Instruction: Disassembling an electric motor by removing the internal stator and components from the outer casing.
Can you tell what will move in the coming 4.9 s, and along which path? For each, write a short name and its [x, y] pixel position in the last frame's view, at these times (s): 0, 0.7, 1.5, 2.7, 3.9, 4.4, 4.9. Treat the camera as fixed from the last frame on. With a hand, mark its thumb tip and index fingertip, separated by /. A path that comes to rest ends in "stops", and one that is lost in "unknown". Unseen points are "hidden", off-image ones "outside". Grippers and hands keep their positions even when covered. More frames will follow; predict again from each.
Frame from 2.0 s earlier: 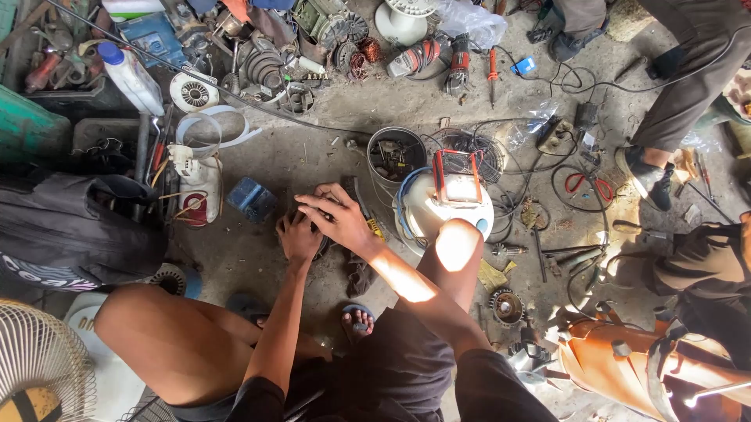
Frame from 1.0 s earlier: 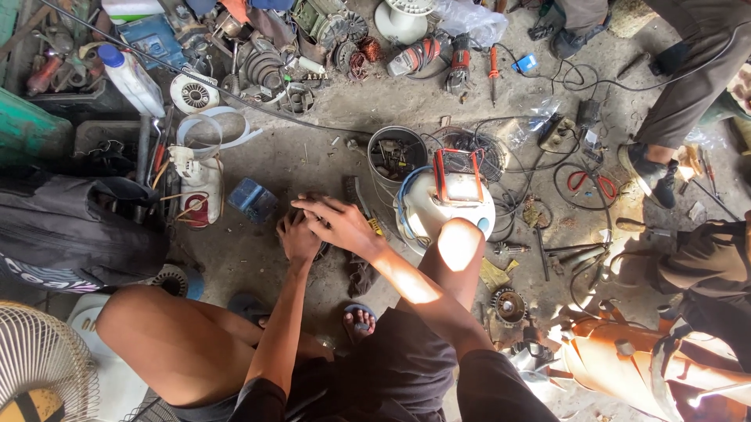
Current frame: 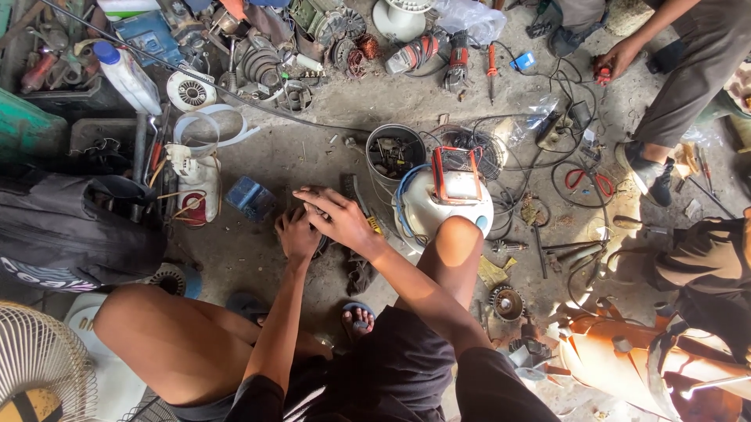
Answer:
right hand: [309, 204]/[297, 193] [308, 205]/[297, 193] [304, 208]/[293, 196] [304, 210]/[293, 197] [304, 212]/[298, 208] [297, 218]/[291, 209] [310, 205]/[305, 194]

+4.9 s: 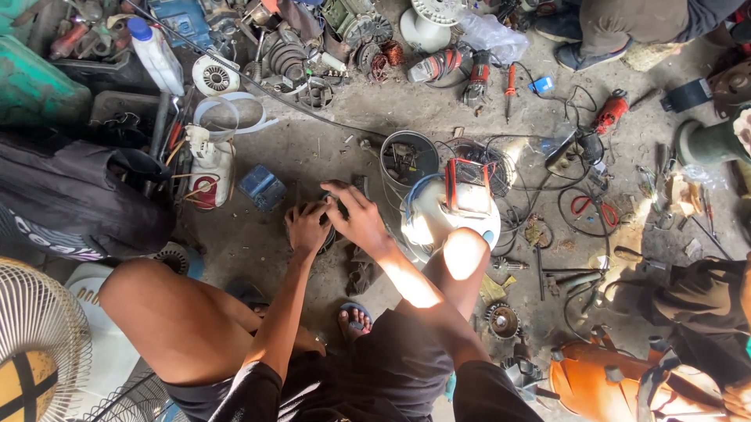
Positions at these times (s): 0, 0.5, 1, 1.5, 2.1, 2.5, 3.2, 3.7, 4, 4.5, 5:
dark round electric motor: [315, 230] [313, 231] [312, 230] [306, 231] [299, 238] stops
left hand: [331, 218]/[329, 207] [328, 217]/[324, 212] [325, 217]/[320, 211] [319, 217]/[315, 213] [311, 228]/[309, 227] [307, 224]/[303, 224] [304, 220]/[300, 218] stops
right hand: [328, 200]/[324, 188] [316, 198]/[310, 187] [305, 211]/[302, 209] [302, 213]/[288, 206] [286, 217]/[276, 206] [284, 219]/[276, 208] [282, 223]/[269, 211] [280, 218]/[258, 201] [274, 225]/[269, 205] [296, 213]/[279, 201] [288, 222]/[267, 209]

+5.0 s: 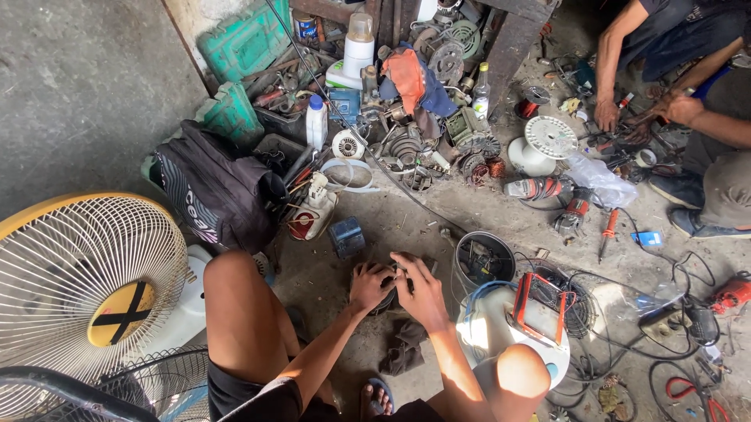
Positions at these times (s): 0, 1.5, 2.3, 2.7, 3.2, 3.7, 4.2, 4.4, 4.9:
long thin screwdriver: [397, 271] [406, 264] [408, 266] [407, 265] [410, 269] [417, 273] [447, 286] stops
left hand: [395, 280]/[393, 275] [398, 277]/[397, 274] [400, 295]/[395, 277] [399, 306]/[391, 272] [389, 307]/[383, 297] [397, 294]/[386, 291] [403, 278]/[393, 266] [397, 289]/[398, 282] [396, 281]/[394, 278]
right hand: [401, 270]/[392, 253] [415, 264]/[407, 250] [413, 260]/[415, 248] [413, 266]/[411, 256] [415, 267]/[415, 259] [422, 269]/[420, 261] [462, 262]/[460, 248] stops

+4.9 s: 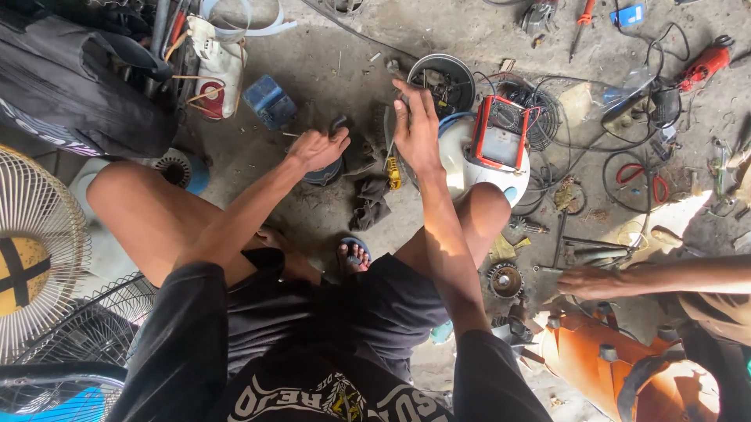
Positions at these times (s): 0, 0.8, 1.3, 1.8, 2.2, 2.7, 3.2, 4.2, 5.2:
dark round electric motor: [322, 164] [322, 164] [322, 164] [322, 164] [322, 164] [322, 164] [322, 164] [331, 148] [319, 163]
long thin screwdriver: [392, 141] [377, 131] [387, 139] [392, 156] [393, 200] hidden hidden hidden [381, 212]
bunch of long motor bolts: [296, 135] [293, 128] [291, 142] [284, 138] [350, 153] [310, 170] [319, 185] [343, 201] [340, 207]
left hand: [337, 140]/[334, 136] [303, 144]/[315, 139] [346, 144]/[341, 128] [340, 119]/[330, 132] [328, 120]/[326, 147] [305, 136]/[306, 154] [305, 146]/[304, 149] [351, 170]/[335, 128] [315, 146]/[303, 147]
right hand: [399, 100]/[391, 80] [384, 103]/[373, 87] [392, 113]/[381, 97] [392, 124]/[381, 112] [387, 162]/[388, 159] [317, 169]/[321, 180] [324, 195]/[344, 196] [355, 196]/[355, 196] [366, 158]/[362, 157]

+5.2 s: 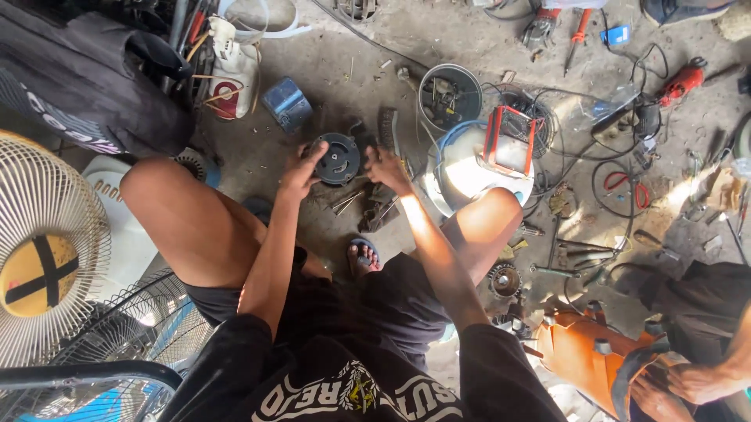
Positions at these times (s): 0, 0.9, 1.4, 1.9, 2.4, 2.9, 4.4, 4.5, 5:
left hand: [327, 142]/[312, 142] [339, 152]/[328, 154] [333, 152]/[325, 160] [317, 143]/[311, 153] [312, 147]/[313, 154] [311, 153]/[314, 159] [320, 141]/[321, 154] [320, 141]/[320, 155] [340, 154]/[325, 152]
right hand: [372, 155]/[366, 154] [334, 152]/[341, 156] [333, 151]/[350, 148] [354, 156]/[359, 157] [397, 145]/[377, 146] [409, 159]/[377, 134] [341, 132]/[345, 158] [341, 133]/[343, 157] [333, 161]/[346, 155]

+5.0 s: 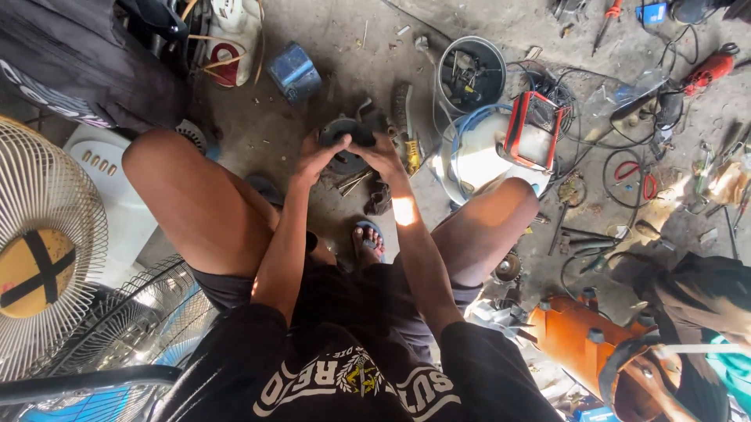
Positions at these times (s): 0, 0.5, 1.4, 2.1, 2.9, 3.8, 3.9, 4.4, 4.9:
left hand: [356, 134]/[336, 129] [355, 132]/[330, 130] [361, 137]/[346, 137] [370, 140]/[350, 134] [346, 132]/[319, 139] [349, 131]/[357, 131] [346, 127]/[355, 127] [339, 128]/[354, 127] [320, 127]/[334, 131]
right hand: [347, 140]/[358, 133] [345, 143]/[357, 133] [348, 149]/[363, 141] [353, 149]/[363, 148] [360, 140]/[364, 137] [468, 262]/[469, 241] [507, 281]/[508, 269] [440, 287]/[454, 291] [459, 277]/[471, 276]

